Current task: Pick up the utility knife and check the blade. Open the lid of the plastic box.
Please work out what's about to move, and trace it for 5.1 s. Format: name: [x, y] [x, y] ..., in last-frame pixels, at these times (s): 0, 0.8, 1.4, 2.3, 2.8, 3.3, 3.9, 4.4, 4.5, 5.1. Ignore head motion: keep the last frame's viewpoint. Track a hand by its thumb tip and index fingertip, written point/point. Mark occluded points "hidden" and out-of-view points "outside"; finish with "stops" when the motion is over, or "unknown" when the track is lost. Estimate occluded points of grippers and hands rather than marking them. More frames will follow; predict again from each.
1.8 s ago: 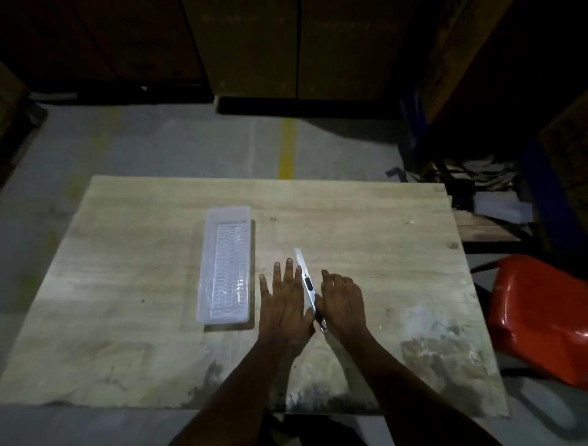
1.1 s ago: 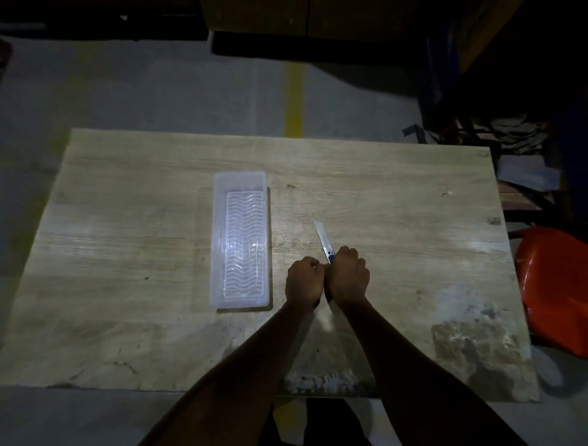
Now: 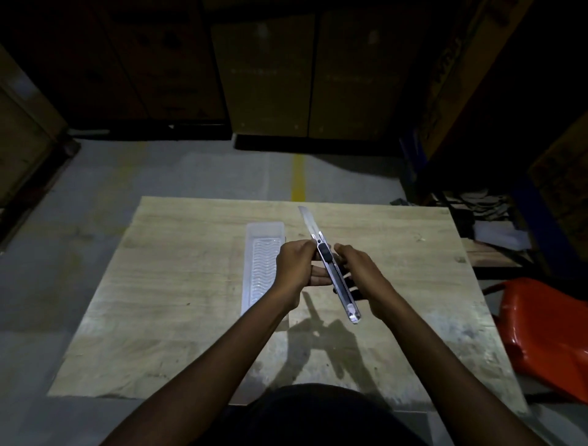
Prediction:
silver utility knife: [334, 271] [341, 265] [335, 264] [335, 264] [334, 235] [323, 246] [319, 276] [345, 294] stops
left hand: [319, 246]/[333, 252] [319, 239]/[335, 240] [314, 237]/[329, 236] [313, 238]/[327, 234] [321, 217]/[326, 215] [313, 230]/[318, 219] [302, 259]/[307, 248] [249, 298]/[240, 279] [246, 298]/[238, 280] [244, 297]/[238, 280]
right hand: [337, 244]/[329, 263] [328, 237]/[319, 250] [335, 265]/[333, 285] [344, 275]/[332, 282] [347, 250]/[347, 248] [338, 263]/[339, 263] [328, 289]/[324, 289] [350, 305]/[350, 302] [351, 305]/[353, 303] [350, 312]/[352, 311]

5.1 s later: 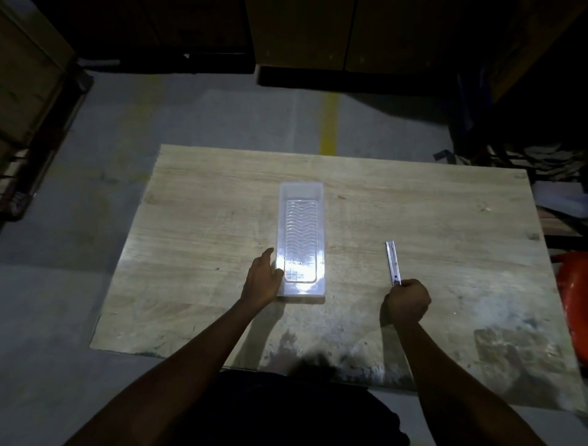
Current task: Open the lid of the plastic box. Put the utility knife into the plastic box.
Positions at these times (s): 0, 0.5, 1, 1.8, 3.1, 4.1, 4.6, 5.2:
silver utility knife: [395, 272] [395, 273] [391, 273] [391, 273] [391, 273] [396, 271] [387, 266] [302, 251]
clear plastic box with hinged lid: [301, 241] [301, 241] [295, 240] [291, 238] [282, 256] [297, 262] [298, 260] [286, 262]
left hand: [278, 270]/[272, 249] [278, 270]/[270, 250] [272, 258]/[280, 265] [276, 263]/[283, 269] [259, 286]/[267, 280] [278, 300]/[283, 287] [278, 292]/[280, 281] [277, 282]/[275, 280]
right hand: [395, 290]/[397, 288] [401, 286]/[402, 288] [277, 268]/[300, 237] [264, 292]/[292, 249] [362, 315]/[364, 317] [391, 274]/[401, 274] [380, 268]/[393, 273] [297, 253]/[309, 255]

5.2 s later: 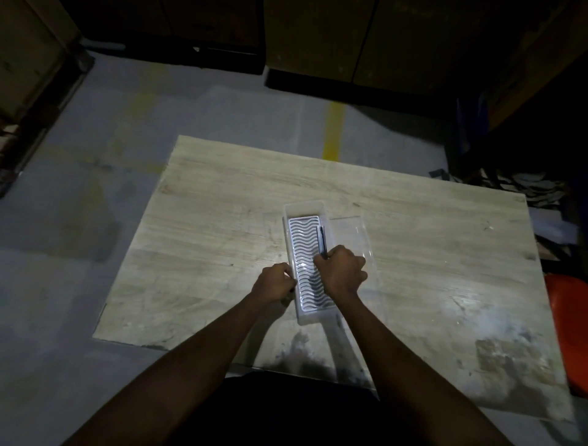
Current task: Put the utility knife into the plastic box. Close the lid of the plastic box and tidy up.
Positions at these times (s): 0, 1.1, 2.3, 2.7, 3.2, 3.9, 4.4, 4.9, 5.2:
silver utility knife: [324, 253] [311, 271] [318, 276] stops
left hand: [296, 282]/[294, 280] [295, 279]/[295, 286] [294, 293]/[293, 275] [297, 294]/[293, 271] [300, 291]/[299, 274] [299, 290]/[302, 272] [302, 318]/[302, 291] [296, 321]/[300, 299] [297, 321]/[301, 300]
right hand: [319, 254]/[329, 257] [305, 274]/[323, 274] [387, 285]/[384, 280] [331, 245]/[330, 230] [321, 305]/[317, 283] [321, 326]/[315, 305] [353, 298]/[353, 290] [351, 312]/[351, 301] [351, 310]/[352, 300]

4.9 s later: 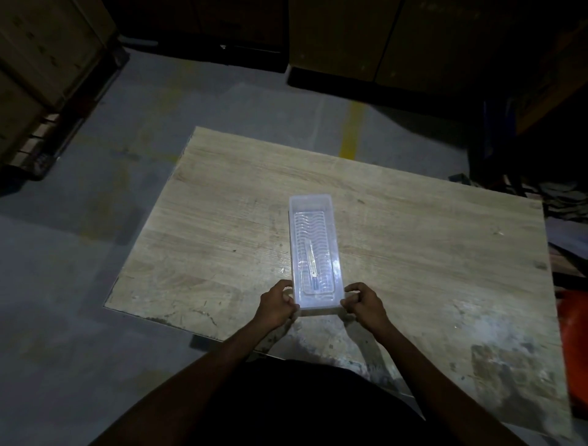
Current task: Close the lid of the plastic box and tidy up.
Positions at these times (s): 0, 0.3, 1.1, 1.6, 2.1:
silver utility knife: [312, 267] [312, 267] [304, 261] [289, 254] [290, 254]
clear plastic box with hinged lid: [315, 254] [315, 253] [308, 248] [295, 242] [295, 243]
left hand: [289, 308]/[294, 288] [290, 307]/[296, 289] [279, 300]/[283, 285] [259, 288]/[263, 277] [287, 256]/[277, 218]
right hand: [343, 304]/[345, 294] [343, 302]/[345, 293] [330, 299]/[335, 275] [307, 293]/[317, 261] [326, 261]/[343, 236]

